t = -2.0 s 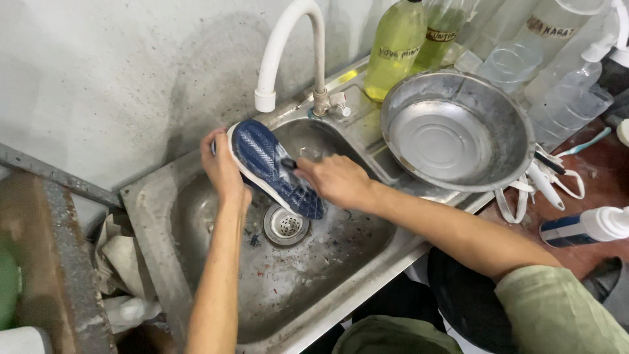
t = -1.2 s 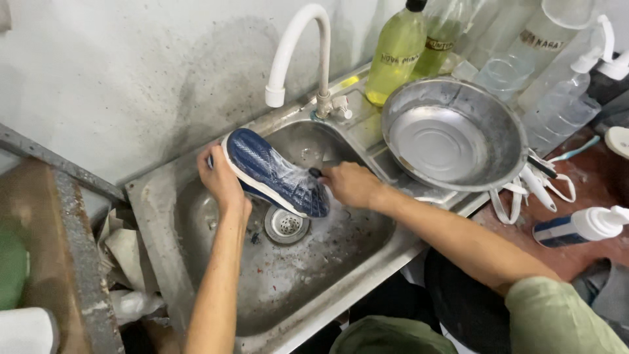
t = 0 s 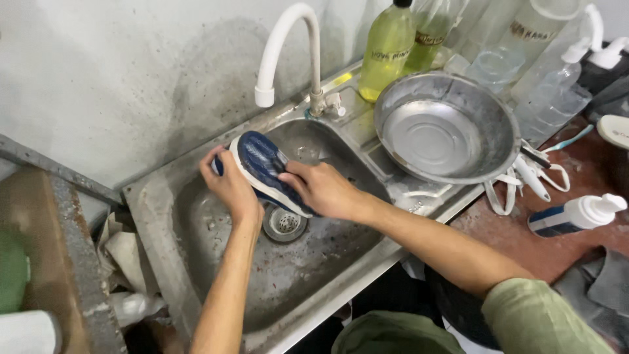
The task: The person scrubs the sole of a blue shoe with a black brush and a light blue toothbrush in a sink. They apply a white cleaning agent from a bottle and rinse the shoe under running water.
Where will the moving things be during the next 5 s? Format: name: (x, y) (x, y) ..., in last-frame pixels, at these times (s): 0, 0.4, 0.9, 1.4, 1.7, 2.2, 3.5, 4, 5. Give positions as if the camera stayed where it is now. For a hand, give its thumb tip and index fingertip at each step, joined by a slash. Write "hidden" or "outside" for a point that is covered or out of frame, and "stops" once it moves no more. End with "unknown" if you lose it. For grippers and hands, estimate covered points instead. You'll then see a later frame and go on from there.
blue shoe with white midsole: (268, 173) (269, 176) (267, 177) (269, 195) (275, 216) (286, 215) (286, 158) (288, 162) (274, 150)
black scrub brush: (292, 175) (306, 188) (305, 184) (344, 168) (345, 158) (299, 224) (331, 99) (326, 128) (325, 125)
left hand: (228, 153)/(223, 152) (219, 159)/(216, 157) (215, 161)/(213, 160) (218, 133)/(225, 143) (238, 140)/(252, 153) (249, 144)/(261, 155) (237, 97)/(246, 100) (243, 106)/(249, 107) (225, 99)/(228, 103)
right hand: (282, 178)/(295, 189) (303, 197)/(315, 205) (309, 198)/(316, 205) (348, 181)/(349, 172) (351, 170)/(343, 165) (295, 243)/(292, 250) (306, 114)/(301, 107) (303, 150)/(305, 154) (299, 144)/(301, 147)

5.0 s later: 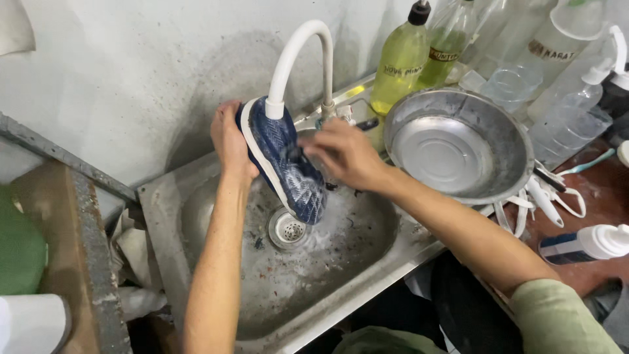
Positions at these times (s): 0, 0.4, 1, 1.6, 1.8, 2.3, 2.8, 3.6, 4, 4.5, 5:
blue shoe with white midsole: (282, 159) (283, 149) (263, 135) (257, 130) (248, 124) (243, 131) (241, 148) (257, 155) (269, 151) (279, 156) (281, 156)
black scrub brush: (332, 139) (331, 129) (333, 149) (328, 140) (346, 142) (353, 140) (349, 143) (340, 159) (345, 153) stops
left hand: (237, 109)/(240, 113) (234, 98)/(239, 104) (202, 97)/(208, 104) (193, 95)/(198, 99) (175, 96)/(181, 97) (165, 105)/(173, 101) (156, 123)/(167, 119) (180, 124)/(189, 124) (203, 118)/(210, 120) (219, 123)/(223, 124) (221, 125)/(226, 123)
right hand: (305, 156)/(308, 159) (304, 147)/(305, 146) (315, 180)/(313, 165) (298, 158)/(294, 148) (318, 158)/(319, 150) (331, 147)/(329, 136) (323, 155)/(320, 140) (313, 186)/(307, 157) (319, 181)/(314, 148) (316, 182)/(307, 148) (318, 182)/(306, 151)

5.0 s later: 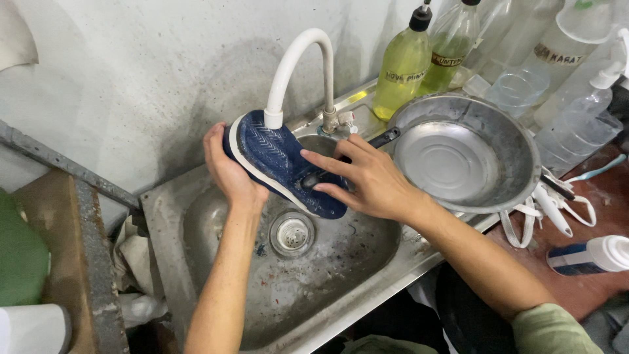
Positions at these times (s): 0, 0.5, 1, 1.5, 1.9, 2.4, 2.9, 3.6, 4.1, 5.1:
blue shoe with white midsole: (282, 164) (287, 171) (293, 180) (293, 179) (289, 178) (271, 172) (262, 167) (248, 161) (241, 157) (238, 157)
black scrub brush: (349, 159) (348, 159) (347, 157) (348, 158) (347, 161) (362, 153) (351, 186) (346, 217) (351, 216) (357, 212)
left hand: (222, 134)/(227, 131) (229, 135)/(233, 135) (241, 141)/(243, 141) (246, 136)/(249, 137) (240, 139)/(242, 138) (210, 133)/(218, 135) (201, 133)/(206, 135) (165, 147)/(170, 152) (155, 145)/(168, 147) (152, 146)/(169, 146)
right hand: (318, 191)/(305, 160) (316, 192)/(306, 161) (316, 188)/(308, 157) (317, 189)/(308, 153) (317, 191)/(311, 162) (333, 182)/(328, 162) (332, 207)/(313, 193) (334, 231)/(304, 195) (346, 230)/(311, 198) (351, 221)/(325, 200)

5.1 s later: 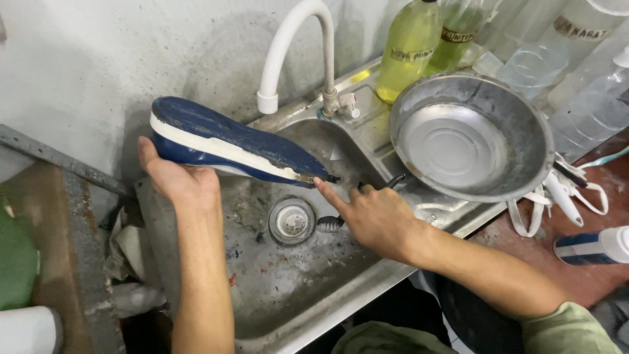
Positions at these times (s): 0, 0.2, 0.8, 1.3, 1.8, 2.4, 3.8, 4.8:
black scrub brush: (360, 203) (358, 202) (347, 197) (360, 195) (359, 197) (340, 200) (355, 208) (354, 209)
left hand: (140, 133)/(160, 132) (141, 133)/(160, 133) (137, 135)/(155, 137) (124, 136)/(132, 142) (130, 136)/(132, 142) (135, 134)/(136, 139) (140, 126)/(141, 120) (145, 124)/(149, 122)
right hand: (353, 212)/(326, 189) (357, 215)/(325, 190) (341, 209)/(301, 182) (354, 207)/(320, 185) (356, 209)/(322, 188) (341, 210)/(298, 182) (350, 219)/(316, 196) (353, 221)/(320, 200)

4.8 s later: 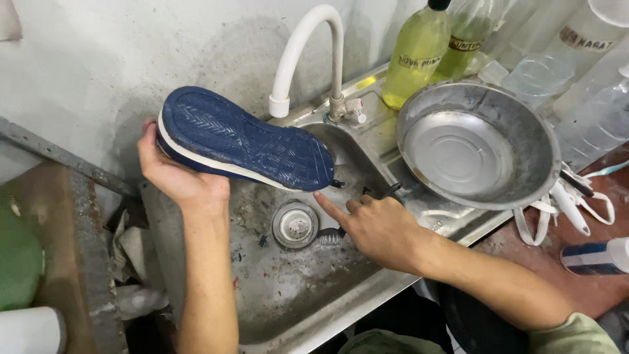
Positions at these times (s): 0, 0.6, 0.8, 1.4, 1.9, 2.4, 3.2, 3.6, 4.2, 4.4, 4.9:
blue shoe with white midsole: (243, 141) (245, 142) (243, 142) (245, 144) (253, 148) (264, 151) (274, 159) (287, 166) (284, 159) (291, 164) (299, 172)
black scrub brush: (359, 213) (357, 213) (359, 214) (350, 205) (350, 200) (352, 176) (369, 146) (336, 163) (368, 153) (373, 150) (380, 147)
left hand: (153, 126)/(156, 124) (155, 126)/(160, 123) (153, 127)/(157, 128) (155, 127)/(160, 126) (168, 124)/(170, 121) (192, 126)/(192, 125) (218, 126)/(216, 124) (231, 128)/(229, 127) (215, 132)/(216, 128) (230, 134)/(229, 130) (247, 137)/(245, 135)
right hand: (357, 226)/(324, 204) (352, 227)/(324, 205) (353, 227)/(324, 205) (339, 215)/(312, 194) (340, 209)/(316, 183) (330, 200)/(320, 164) (358, 158)/(352, 143) (337, 171)/(325, 159) (363, 168)/(354, 161) (368, 163)/(360, 158) (371, 160)/(366, 155)

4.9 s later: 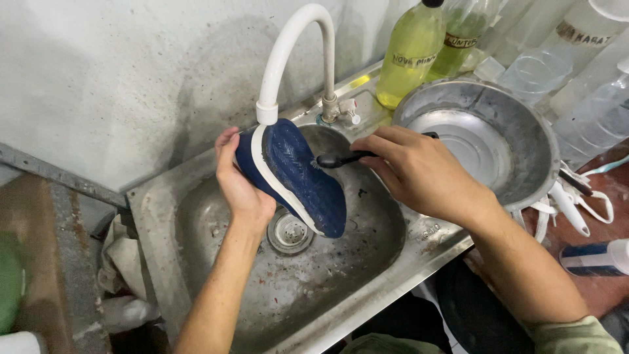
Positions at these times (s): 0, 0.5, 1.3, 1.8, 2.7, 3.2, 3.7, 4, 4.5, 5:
blue shoe with white midsole: (291, 177) (291, 169) (288, 164) (284, 162) (278, 159) (274, 162) (278, 166) (277, 163) (267, 154) (257, 148)
black scrub brush: (374, 151) (376, 152) (374, 153) (371, 149) (366, 146) (363, 149) (361, 154) (363, 162) (364, 163) (368, 167)
left hand: (236, 142)/(234, 139) (239, 135)/(237, 131) (235, 130)/(233, 127) (229, 128)/(227, 126) (209, 133)/(208, 131) (210, 132)/(209, 129) (216, 130)/(215, 126) (212, 130)/(212, 127) (196, 133)/(195, 130) (176, 131)/(177, 128)
right hand: (365, 166)/(359, 160) (366, 165)/(361, 161) (364, 167)/(359, 161) (355, 164)/(349, 155) (348, 157)/(339, 146) (343, 160)/(336, 149) (338, 170)/(332, 157) (337, 181)/(335, 172) (341, 184)/(340, 175) (345, 189)/(348, 181)

